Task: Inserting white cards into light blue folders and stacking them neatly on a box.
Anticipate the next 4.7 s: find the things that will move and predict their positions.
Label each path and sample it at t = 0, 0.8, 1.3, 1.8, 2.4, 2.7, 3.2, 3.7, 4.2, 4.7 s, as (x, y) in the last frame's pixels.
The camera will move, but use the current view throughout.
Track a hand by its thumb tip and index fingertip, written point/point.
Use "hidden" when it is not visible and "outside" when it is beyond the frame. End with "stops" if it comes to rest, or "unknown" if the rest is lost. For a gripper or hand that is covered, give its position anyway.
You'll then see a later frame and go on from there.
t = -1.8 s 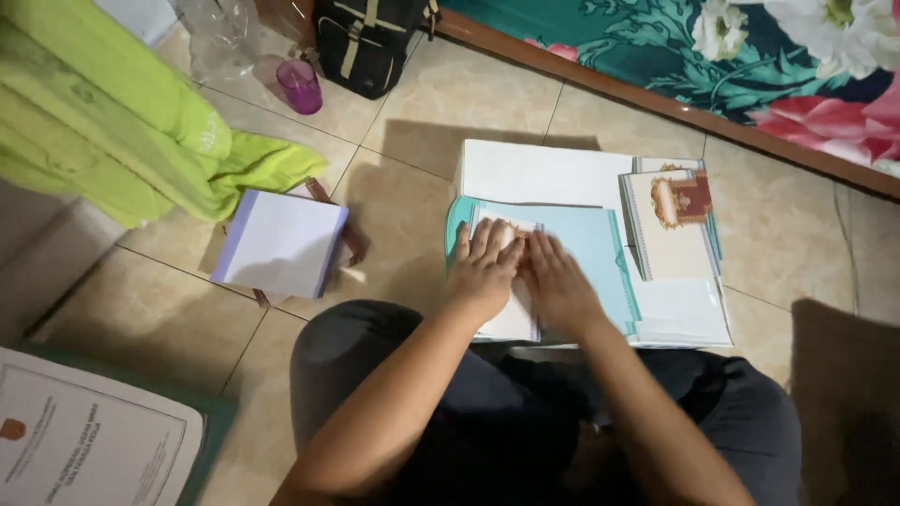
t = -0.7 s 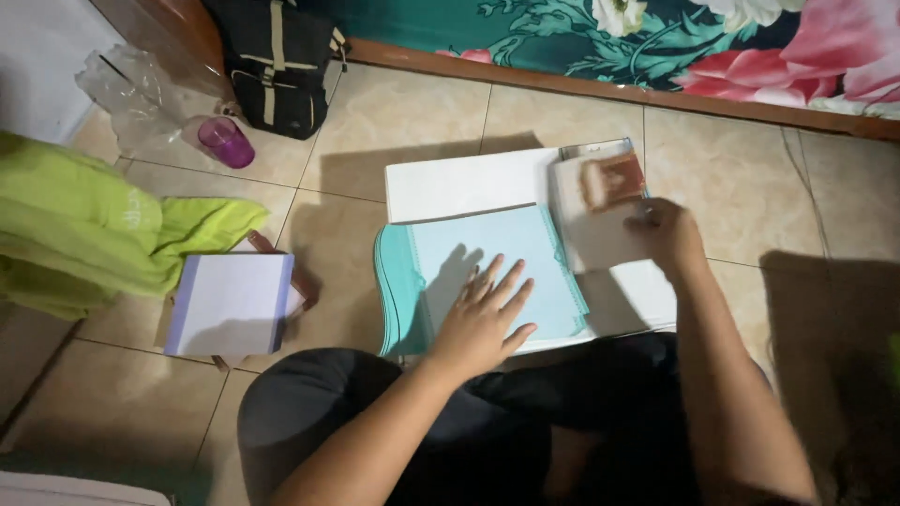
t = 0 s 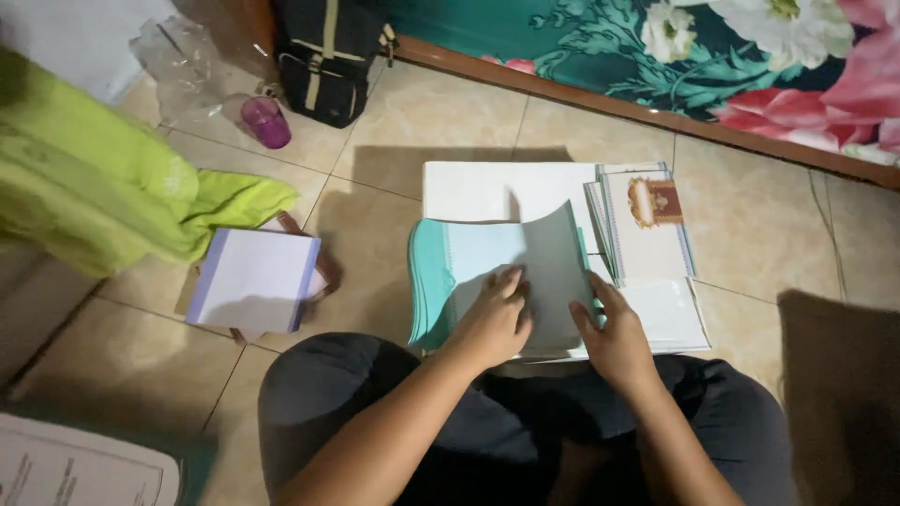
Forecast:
cream and teal folding card: (513, 281) (492, 278) (467, 281) (467, 275) (496, 284) (530, 271) (475, 274) (462, 287) (463, 288) (602, 246)
left hand: (535, 315)/(524, 285) (517, 303)/(516, 285) (480, 291)/(497, 256) (489, 277)/(481, 240) (525, 296)/(513, 249) (510, 299)/(512, 268) (477, 305)/(487, 274) (477, 277)/(474, 244) (492, 348)/(477, 285) (553, 338)/(566, 308)
right hand: (571, 300)/(587, 278) (590, 297)/(587, 283) (515, 307)/(510, 279) (519, 348)/(520, 300) (530, 277)/(541, 275) (564, 266)/(584, 253) (488, 310)/(499, 277) (488, 292)/(479, 255) (515, 370)/(511, 327) (620, 265)/(628, 247)

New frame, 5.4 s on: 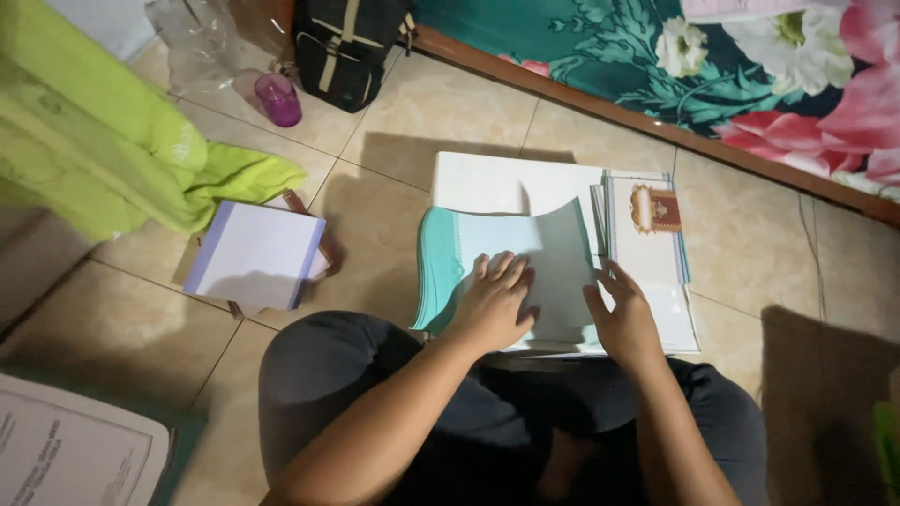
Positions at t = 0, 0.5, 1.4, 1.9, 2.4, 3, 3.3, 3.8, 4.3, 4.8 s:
cream and teal folding card: (523, 274) (460, 268) (484, 274) (534, 276) (478, 299) (479, 305) (489, 290) (628, 221) (641, 224) (641, 224)
cream and teal folding card: hidden (529, 269) (529, 269) (529, 269) (529, 269) (529, 269) (529, 269) (529, 269) (529, 269) (480, 272)
left hand: (537, 308)/(531, 274) (495, 260)/(509, 217) (482, 269)/(489, 221) (511, 297)/(502, 285) (452, 241)/(454, 220) (492, 277)/(486, 247) (513, 381)/(505, 304) (553, 320)/(562, 279) (537, 305)/(528, 272) (516, 251)/(504, 213)
right hand: (586, 285)/(596, 276) (508, 316)/(510, 282) (517, 274)/(536, 261) (579, 256)/(578, 265) (497, 324)/(517, 282) (507, 308)/(502, 267) (549, 369)/(537, 331) (645, 263)/(655, 239) (587, 305)/(596, 289) (520, 324)/(520, 299)

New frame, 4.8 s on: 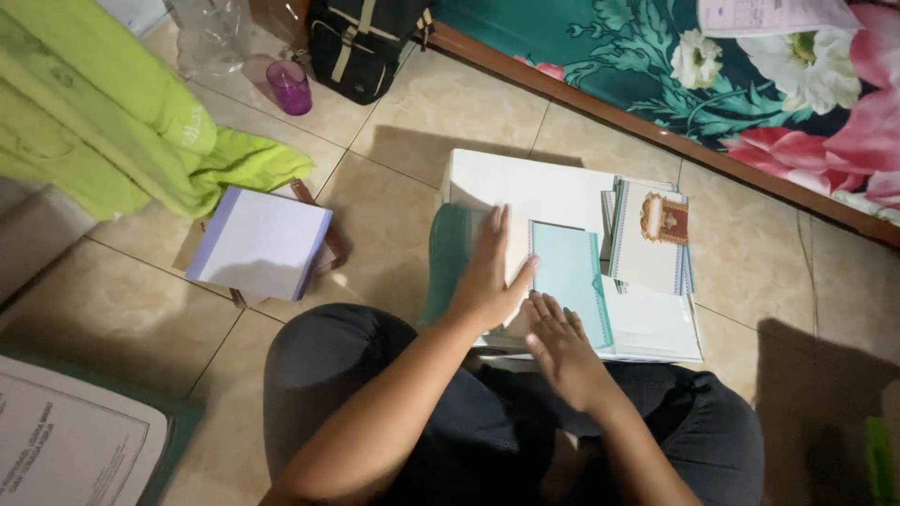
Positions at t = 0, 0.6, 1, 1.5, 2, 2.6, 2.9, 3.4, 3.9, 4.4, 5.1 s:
cream and teal folding card: (501, 274) (492, 275) (499, 279) (542, 272) (492, 269) (479, 277) (470, 276) (524, 282) (566, 276) (653, 243) (650, 234)
cream and teal folding card: (567, 274) (567, 274) (567, 274) (567, 274) (567, 274) (567, 274) (567, 274) (567, 274) (567, 274) (567, 274) (530, 270)
left hand: (527, 254)/(515, 215) (512, 282)/(507, 248) (513, 279)/(509, 248) (515, 293)/(513, 252) (487, 263)/(486, 243) (493, 261)/(494, 233) (489, 261)/(487, 228) (517, 331)/(532, 311) (565, 334)/(584, 325) (546, 311)/(554, 289) (549, 282)/(545, 272)
right hand: (528, 327)/(526, 302) (519, 279)/(519, 239) (549, 312)/(556, 289) (579, 289)/(589, 281) (507, 313)/(512, 281) (495, 261)/(494, 224) (509, 349)/(505, 300) (579, 324)/(564, 304) (601, 299)/(599, 288) (676, 249)/(696, 257) (570, 322)/(570, 312)

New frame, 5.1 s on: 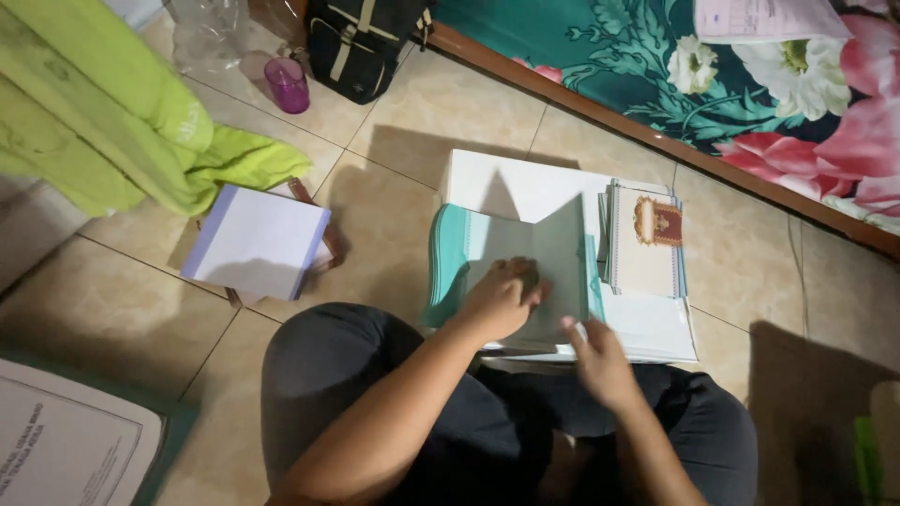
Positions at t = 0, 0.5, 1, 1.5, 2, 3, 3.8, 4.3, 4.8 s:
cream and teal folding card: (527, 274) (495, 274) (492, 279) (503, 274) (526, 268) (464, 247) (558, 295) (496, 279) (500, 281)
cream and teal folding card: hidden hidden hidden hidden hidden (502, 259) (477, 250) hidden hidden
left hand: (546, 287)/(542, 277) (512, 281)/(510, 247) (509, 277)/(508, 246) (493, 274)/(502, 227) (505, 252)/(496, 226) (454, 223)/(452, 209) (512, 310)/(524, 292) (488, 240)/(477, 215) (512, 292)/(511, 258)
right hand: (566, 327)/(566, 318) (521, 314)/(520, 277) (524, 349)/(521, 303) (535, 276)/(547, 259) (548, 276)/(536, 264) (499, 332)/(504, 303) (575, 286)/(581, 281) (508, 324)/(518, 288) (515, 266)/(525, 232)

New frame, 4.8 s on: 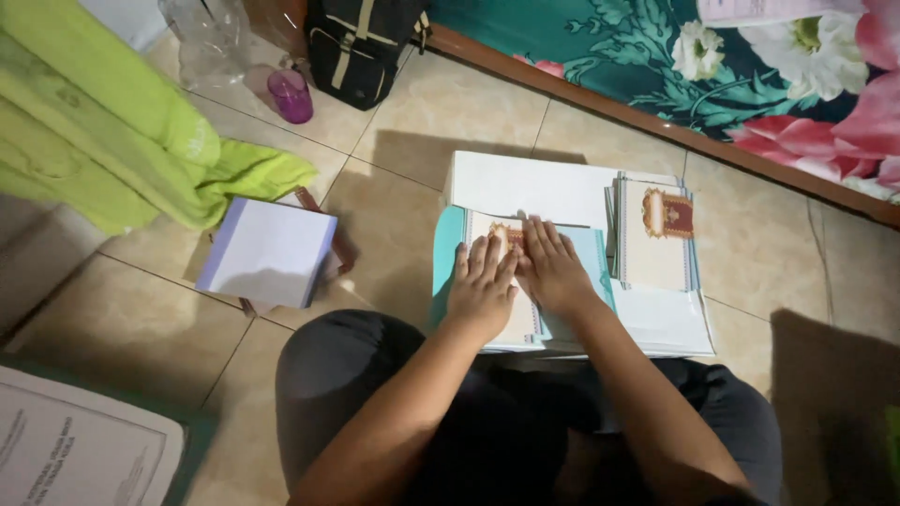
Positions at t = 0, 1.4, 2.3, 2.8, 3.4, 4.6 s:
cream and teal folding card: (503, 278) (655, 232) (655, 232) (655, 232) (655, 232) hidden
cream and teal folding card: hidden (495, 280) (499, 275) (490, 283) (492, 286) (659, 240)
left hand: (516, 288)/(514, 255) (524, 338)/(525, 309) (491, 279)/(487, 246) (497, 266)/(494, 235) (491, 344)/(497, 316) (548, 323)/(541, 278)
right hand: (518, 263)/(527, 227) (634, 261)/(642, 263) (511, 313)/(511, 278) (500, 266)/(507, 226) (572, 317)/(554, 319) (586, 299)/(610, 288)

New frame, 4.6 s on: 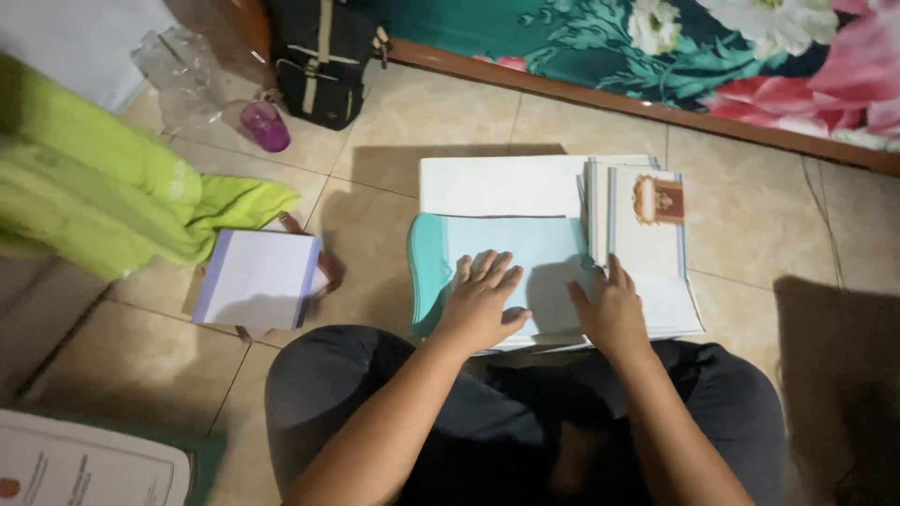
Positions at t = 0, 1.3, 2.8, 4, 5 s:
cream and teal folding card: (506, 274) (455, 276) (426, 278) (471, 267) (643, 206)
left hand: (527, 315)/(518, 270) (483, 269)/(474, 234) (413, 243)/(418, 188) (466, 260)/(445, 244) (523, 294)/(519, 270)
right hand: (568, 286)/(593, 272) (499, 357)/(504, 300) (459, 333)/(469, 288) (481, 327)/(491, 292) (571, 279)/(594, 265)

